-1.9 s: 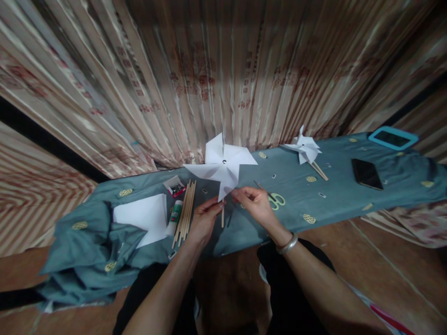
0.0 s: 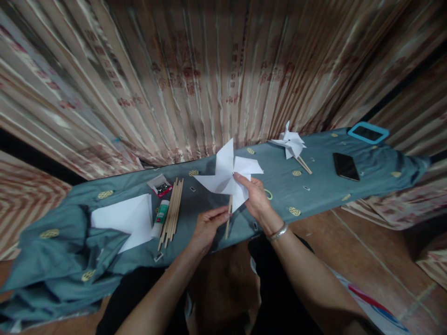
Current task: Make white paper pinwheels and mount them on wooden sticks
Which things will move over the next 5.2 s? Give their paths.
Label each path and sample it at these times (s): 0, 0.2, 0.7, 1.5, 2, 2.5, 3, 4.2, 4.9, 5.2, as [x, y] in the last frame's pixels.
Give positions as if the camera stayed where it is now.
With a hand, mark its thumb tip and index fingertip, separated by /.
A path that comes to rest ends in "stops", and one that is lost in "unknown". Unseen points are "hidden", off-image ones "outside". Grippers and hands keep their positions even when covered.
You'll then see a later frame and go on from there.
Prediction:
white paper pinwheel on a wooden stick: [231, 176] [231, 176] [231, 175] [220, 165] [219, 166] [217, 165] [225, 168] [213, 163] stops
left hand: [233, 214]/[231, 208] [234, 214]/[231, 208] [240, 219]/[236, 214] [228, 210]/[225, 204] [228, 209]/[225, 204] [226, 209]/[223, 203] [230, 212]/[227, 207] [224, 207]/[221, 201] stops
right hand: [234, 175]/[232, 176] [233, 175]/[232, 176] [234, 173]/[234, 174] [234, 177]/[235, 181] [229, 181]/[230, 186] [247, 169]/[242, 181] [254, 166]/[251, 166] [226, 188]/[227, 197] [219, 192]/[219, 202] [216, 194]/[219, 203]

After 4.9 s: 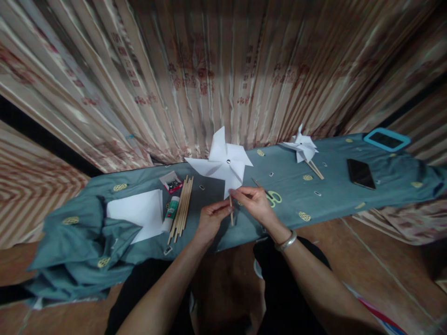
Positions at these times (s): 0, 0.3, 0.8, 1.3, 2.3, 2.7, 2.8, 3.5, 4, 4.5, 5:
white paper pinwheel on a wooden stick: [228, 164] [228, 164] [241, 156] [272, 143] [287, 145] [286, 145] [287, 146] [288, 147] [285, 147] [285, 149] [283, 155]
left hand: [236, 208]/[233, 202] [236, 208]/[234, 202] [236, 206]/[233, 199] [235, 206]/[232, 200] [235, 205]/[231, 201] [235, 206]/[231, 201] [236, 206]/[231, 201] [235, 207]/[232, 202] [235, 207]/[232, 201] [226, 203]/[224, 197] [173, 203]/[176, 196]
right hand: [230, 191]/[230, 201] [228, 192]/[229, 202] [241, 183]/[240, 191] [275, 160]/[279, 168] [292, 161]/[296, 166] [291, 162]/[295, 165] [291, 161]/[295, 166] [299, 160]/[302, 165] [291, 158]/[288, 152] [288, 158]/[286, 150] [220, 186]/[216, 178]

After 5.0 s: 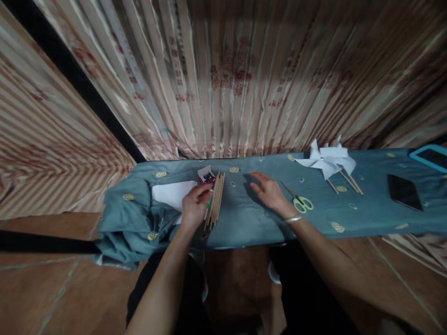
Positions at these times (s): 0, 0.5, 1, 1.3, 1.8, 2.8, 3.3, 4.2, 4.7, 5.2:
white paper sheet: [173, 195] [173, 195] [177, 195] [178, 197] [179, 198] [180, 200] [184, 207] [261, 211] [258, 204] [250, 202]
left hand: [211, 193]/[213, 187] [193, 218]/[192, 210] [187, 213]/[187, 213] [185, 211]/[185, 212] [184, 211]/[183, 210] [181, 210]/[181, 210] [178, 208]/[178, 208] [251, 223]/[253, 222] [249, 219]/[252, 214] [260, 239]/[263, 217]
right hand: [252, 183]/[248, 175] [235, 202]/[230, 195] [235, 203]/[231, 196] [236, 204]/[230, 198] [236, 205]/[230, 198] [236, 202]/[229, 195] [212, 201]/[207, 194] [279, 230]/[271, 222] [276, 209]/[272, 207] [259, 196]/[255, 193]

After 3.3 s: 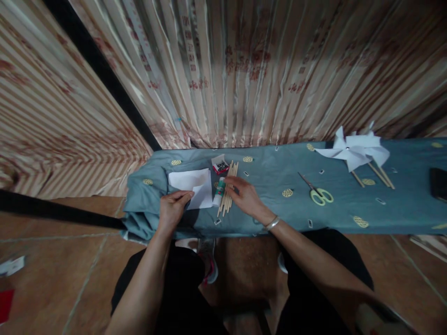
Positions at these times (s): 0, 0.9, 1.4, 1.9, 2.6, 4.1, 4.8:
white paper sheet: [198, 194] [273, 200] [270, 194] [262, 191] [258, 194] [262, 195] [274, 189]
left hand: [193, 194]/[193, 193] [265, 210]/[267, 210] [263, 207]/[266, 202] [273, 227]/[278, 206] [270, 232]/[273, 208] [248, 242]/[254, 221] [286, 211]/[272, 198]
right hand: [226, 188]/[220, 182] [294, 220]/[286, 212] [292, 199]/[287, 196] [274, 186]/[269, 182] [270, 188]/[266, 182] [286, 192]/[284, 186] [305, 207]/[300, 201]

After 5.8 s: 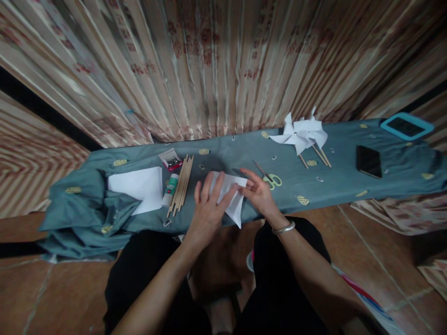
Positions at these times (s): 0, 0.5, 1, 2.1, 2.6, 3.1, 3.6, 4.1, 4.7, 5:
white paper sheet: [230, 195] [227, 195] [221, 198] [229, 201] [228, 206] [224, 216] [217, 208] [207, 201] [215, 205] [217, 206]
green-handled scissors: [268, 178] [268, 178] [268, 178] [268, 178] [268, 178] [268, 177] [251, 187] [249, 206] [245, 212] [245, 213]
left hand: [218, 203]/[233, 186] [220, 213]/[228, 213] [214, 217]/[222, 213] [216, 203]/[187, 179] [221, 196]/[219, 196] [222, 201]/[211, 183] [215, 196]/[209, 183] [211, 194]/[196, 176] [222, 207]/[207, 181] [224, 210]/[211, 183]
right hand: [236, 187]/[238, 170] [249, 194]/[236, 185] [241, 209]/[232, 206] [237, 195]/[237, 182] [248, 186]/[241, 182] [271, 181]/[272, 177] [257, 193]/[255, 187] [249, 210]/[236, 206] [247, 220]/[239, 222] [248, 223]/[242, 225]

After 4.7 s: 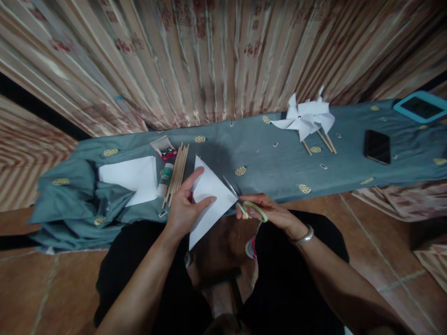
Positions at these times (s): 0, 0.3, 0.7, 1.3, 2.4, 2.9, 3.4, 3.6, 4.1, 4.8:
white paper sheet: [211, 195] [212, 196] [212, 197] [212, 197] [215, 201] [215, 199] [218, 202] [218, 201] [221, 207] [223, 209]
green-handled scissors: [242, 202] [242, 203] [244, 206] [243, 207] [245, 208] [245, 207] [248, 209] [249, 211] [247, 209] [245, 205]
left hand: [217, 197]/[202, 170] [220, 201]/[207, 172] [220, 202]/[207, 173] [219, 201]/[206, 172] [222, 203]/[209, 175] [221, 201]/[208, 174] [224, 203]/[211, 176] [224, 204]/[212, 176] [228, 208]/[216, 180] [230, 211]/[220, 183]
right hand: [244, 211]/[236, 212] [245, 213]/[239, 215] [247, 217]/[240, 219] [241, 217]/[240, 220] [241, 215]/[236, 220] [239, 214]/[237, 221] [240, 224]/[234, 217] [240, 225]/[235, 218] [239, 220]/[231, 213] [236, 215]/[229, 211]

